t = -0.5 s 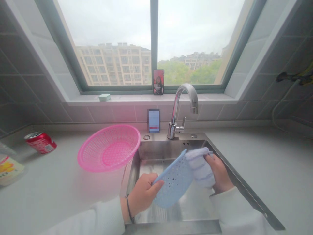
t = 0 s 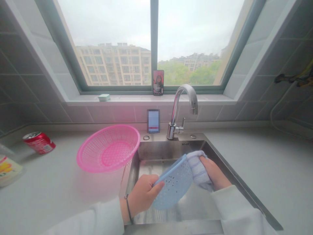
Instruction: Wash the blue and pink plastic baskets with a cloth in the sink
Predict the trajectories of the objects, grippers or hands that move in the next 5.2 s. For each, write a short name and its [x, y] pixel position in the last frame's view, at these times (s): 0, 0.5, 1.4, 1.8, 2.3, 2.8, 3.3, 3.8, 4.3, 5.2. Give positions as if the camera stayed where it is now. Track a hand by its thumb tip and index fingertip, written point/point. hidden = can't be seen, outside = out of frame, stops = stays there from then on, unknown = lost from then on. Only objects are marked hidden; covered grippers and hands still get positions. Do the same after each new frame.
blue perforated plastic basket: [173, 184] [167, 184] [173, 182] [166, 179] [167, 177] [173, 177] [172, 187] [167, 176] [172, 181] [172, 176]
white and blue striped cloth: [199, 169] [185, 174] [199, 165] [179, 177] [185, 174] [200, 165] [202, 166] [183, 178] [195, 165] [203, 168]
left hand: [164, 180]/[153, 190] [164, 177]/[157, 187] [162, 175]/[155, 187] [162, 172]/[156, 183] [162, 173]/[156, 185] [163, 177]/[161, 185] [160, 185]/[160, 183] [163, 174]/[155, 178] [161, 181]/[153, 184] [156, 177]/[150, 181]
right hand: [198, 155]/[195, 159] [184, 164]/[186, 169] [199, 155]/[201, 160] [180, 167]/[183, 172] [184, 168]/[186, 171] [201, 155]/[203, 161] [204, 155]/[206, 161] [183, 164]/[186, 170] [196, 156]/[197, 161] [201, 156]/[201, 161]

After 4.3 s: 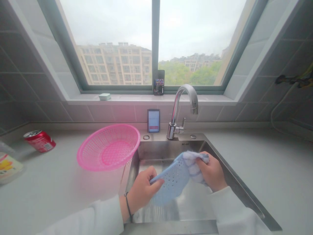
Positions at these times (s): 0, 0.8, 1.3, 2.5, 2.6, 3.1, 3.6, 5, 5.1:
blue perforated plastic basket: [172, 180] [172, 176] [180, 180] [167, 178] [165, 179] [168, 179] [169, 183] [167, 192] [168, 190]
white and blue striped cloth: [195, 165] [203, 168] hidden [195, 167] [191, 172] [195, 168] [194, 169] [187, 180] [190, 173]
left hand: [161, 180]/[153, 183] [156, 176]/[150, 180] [154, 180]/[158, 182] [160, 170]/[158, 176] [159, 170]/[158, 176] [161, 173]/[157, 180] [162, 177]/[159, 183] [162, 180]/[159, 185] [162, 179]/[159, 185]

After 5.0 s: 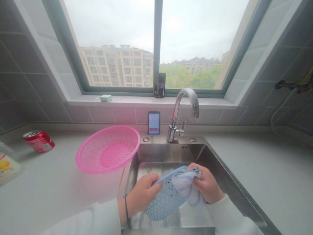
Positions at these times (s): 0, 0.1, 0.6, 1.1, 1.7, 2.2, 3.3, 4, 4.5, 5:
blue perforated plastic basket: [166, 196] [168, 194] [164, 187] [163, 187] [167, 187] [167, 187] [168, 189] [165, 188] [163, 182] [165, 178]
white and blue striped cloth: [187, 184] [191, 177] [178, 182] [179, 185] [190, 173] [192, 172] [192, 173] [182, 179] [169, 186] [167, 191]
left hand: [162, 184]/[158, 189] [161, 183]/[158, 189] [160, 179]/[158, 186] [160, 179]/[157, 185] [160, 178]/[157, 184] [160, 179]/[157, 185] [162, 181]/[158, 186] [160, 180]/[157, 185] [160, 174]/[156, 183] [160, 173]/[154, 182]
right hand: [186, 171]/[190, 176] [189, 165]/[192, 171] [180, 172]/[182, 175] [180, 175]/[183, 178] [188, 163]/[191, 169] [190, 161]/[192, 167] [190, 161]/[192, 167] [183, 168]/[184, 172] [172, 180]/[174, 181] [170, 185]/[173, 185]

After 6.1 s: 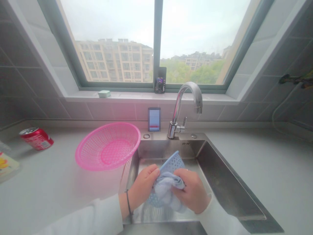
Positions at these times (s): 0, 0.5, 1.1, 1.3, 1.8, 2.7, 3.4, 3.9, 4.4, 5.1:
blue perforated plastic basket: [167, 175] [166, 173] [172, 169] [167, 181] [167, 187] [180, 186] [178, 186] [176, 188] [171, 184] [169, 188]
white and blue striped cloth: [169, 189] [163, 187] [165, 191] [186, 172] [186, 172] [205, 169] [205, 170] [202, 170] [193, 173] [190, 177]
left hand: [162, 169]/[155, 178] [161, 166]/[155, 176] [162, 170]/[155, 180] [163, 170]/[157, 180] [163, 173]/[157, 182] [157, 185]/[157, 195] [160, 183]/[154, 194] [161, 184]/[157, 193] [166, 181]/[160, 189] [165, 182]/[159, 189]
right hand: [170, 182]/[174, 185] [166, 185]/[170, 187] [168, 188]/[172, 190] [187, 166]/[189, 169] [185, 168]/[188, 171] [203, 158]/[202, 164] [200, 158]/[201, 164] [200, 158]/[201, 163] [194, 161]/[197, 166] [190, 164]/[193, 169]

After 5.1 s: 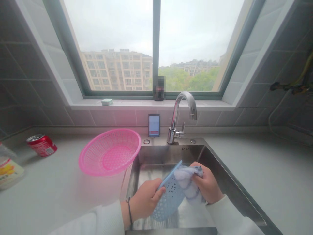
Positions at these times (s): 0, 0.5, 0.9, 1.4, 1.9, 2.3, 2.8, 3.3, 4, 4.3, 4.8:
blue perforated plastic basket: [169, 193] [168, 191] [174, 192] [172, 187] [174, 184] [168, 181] [169, 186] [170, 179] [169, 179] [179, 195] [173, 192]
white and blue striped cloth: [189, 181] [186, 184] [200, 172] [198, 172] [200, 170] [181, 184] [188, 177] [188, 179] [185, 176] [205, 169] [205, 169]
left hand: [165, 187]/[159, 194] [164, 187]/[159, 194] [166, 189]/[159, 196] [161, 183]/[161, 189] [162, 184]/[161, 191] [162, 178]/[159, 186] [165, 182]/[161, 190] [164, 182]/[162, 190] [163, 182]/[162, 189] [168, 189]/[166, 197] [162, 181]/[161, 186]
right hand: [188, 168]/[192, 174] [185, 171]/[188, 176] [200, 160]/[202, 165] [199, 160]/[200, 165] [199, 159]/[202, 165] [183, 172]/[185, 176] [189, 165]/[192, 171] [189, 168]/[191, 173] [187, 167]/[188, 172] [207, 158]/[209, 163] [208, 158]/[209, 162]

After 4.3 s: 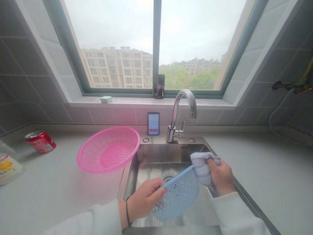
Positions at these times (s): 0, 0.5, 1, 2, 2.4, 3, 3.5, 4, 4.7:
blue perforated plastic basket: [177, 194] [171, 191] [168, 184] [167, 186] [171, 185] [167, 183] [169, 187] [174, 191] [172, 192]
white and blue striped cloth: [204, 168] [204, 169] [192, 177] [185, 179] [193, 172] [189, 176] [191, 172] [196, 170] [196, 173]
left hand: [166, 188]/[164, 195] [161, 179]/[160, 185] [160, 174]/[155, 183] [166, 197]/[167, 191] [167, 199]/[167, 194] [167, 198]/[166, 193] [167, 201]/[167, 195] [167, 203]/[167, 197] [167, 204]/[168, 198]
right hand: [207, 157]/[208, 163] [207, 157]/[208, 162] [195, 165]/[196, 170] [187, 175]/[189, 177] [193, 166]/[194, 170] [187, 172]/[191, 175] [192, 164]/[194, 168] [194, 160]/[198, 166] [193, 159]/[193, 165]

